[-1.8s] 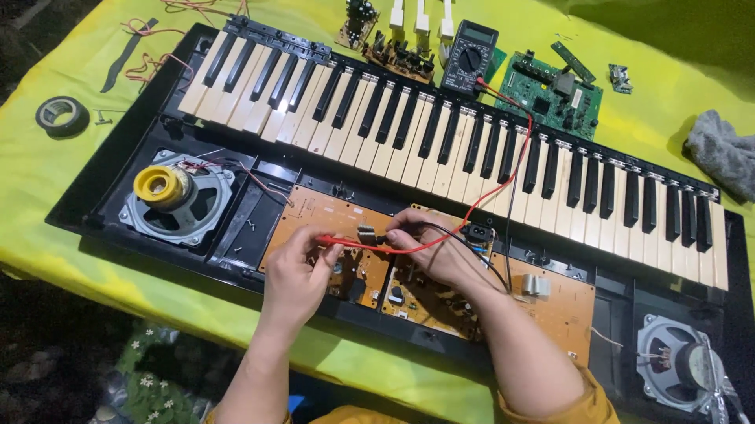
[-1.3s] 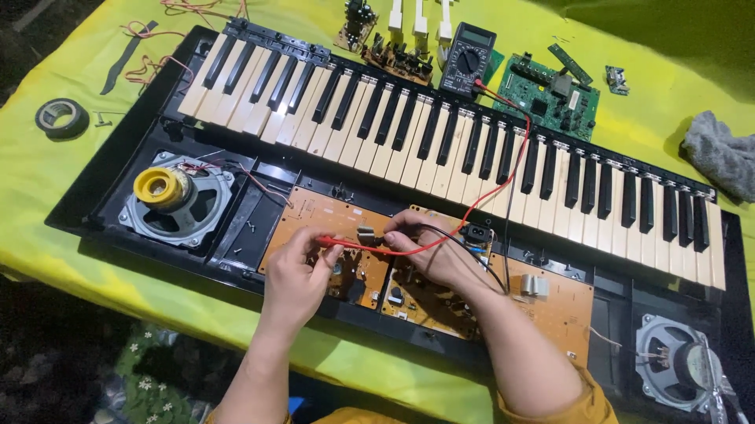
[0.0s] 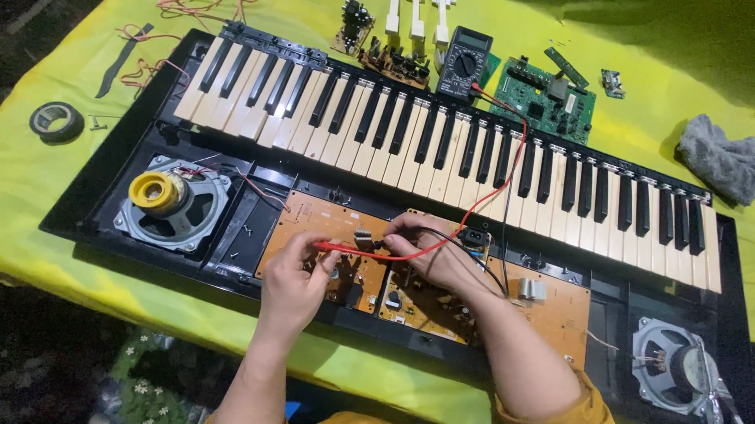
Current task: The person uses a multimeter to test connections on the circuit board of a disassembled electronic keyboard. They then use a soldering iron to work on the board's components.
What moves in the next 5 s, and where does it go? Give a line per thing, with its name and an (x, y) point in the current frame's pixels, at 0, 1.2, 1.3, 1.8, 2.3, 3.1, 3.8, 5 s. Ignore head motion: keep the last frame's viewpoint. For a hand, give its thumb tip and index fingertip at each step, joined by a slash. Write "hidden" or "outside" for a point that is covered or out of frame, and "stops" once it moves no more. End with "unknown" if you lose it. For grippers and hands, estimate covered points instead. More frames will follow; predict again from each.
black multimeter probe: (402, 234) (395, 243) (394, 243) (391, 247) (390, 248) (397, 240) (396, 243) (391, 247)
right hand: (386, 237)/(383, 236) (379, 250)/(378, 249) (377, 250)/(377, 248) (373, 253)/(373, 250) (374, 254)/(373, 254) (385, 243)/(383, 241) (382, 248)/(379, 247) (376, 251)/(374, 250)

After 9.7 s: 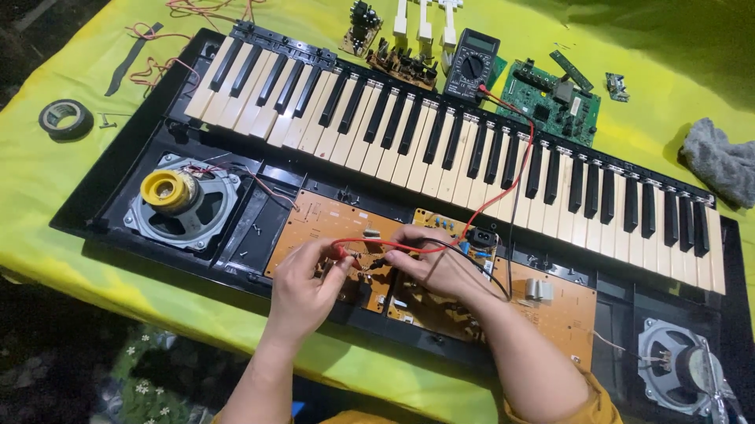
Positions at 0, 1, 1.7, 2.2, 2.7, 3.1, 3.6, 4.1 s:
red multimeter probe: (343, 253) (347, 259) (354, 272) (354, 269) (353, 269) (353, 269) (357, 279) (370, 296)
black multimeter probe: (399, 250) (397, 252) (396, 261) (399, 253) (398, 263) (390, 276) (401, 276) (399, 273)
left hand: (347, 259)/(342, 253) (353, 269)/(349, 259) (361, 277)/(361, 265) (359, 274)/(359, 263) (360, 277)/(359, 265) (358, 276)/(358, 263) (363, 284)/(365, 275) (379, 299)/(372, 291)
right hand: (390, 255)/(387, 254) (386, 258)/(386, 255) (376, 266)/(376, 265) (386, 256)/(386, 255) (382, 269)/(384, 271) (375, 281)/(378, 277) (383, 282)/(391, 285) (382, 276)/(385, 278)

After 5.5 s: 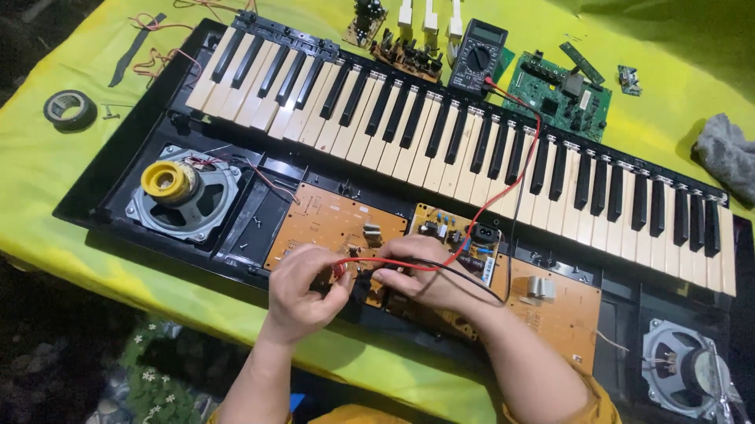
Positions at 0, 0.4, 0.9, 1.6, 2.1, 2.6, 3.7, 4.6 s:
red multimeter probe: (339, 270) (339, 268) (336, 258) (337, 253) (330, 255) (330, 257) (327, 275) (327, 277)
black multimeter probe: (392, 264) (378, 261) (374, 255) (375, 251) (372, 257) (373, 256) (358, 289) (358, 289)
left hand: (348, 272)/(346, 263) (345, 269)/(345, 262) (343, 263)/(339, 260) (341, 258)/(340, 258) (334, 257)/(332, 254) (336, 258)/(333, 257) (332, 270)/(327, 271) (329, 270)/(327, 273)
right hand: (375, 270)/(374, 266) (360, 265)/(362, 264) (361, 264)/(362, 263) (361, 262)/(364, 267) (355, 264)/(356, 268) (356, 269)/(357, 272) (348, 291)/(340, 286) (343, 288)/(335, 283)

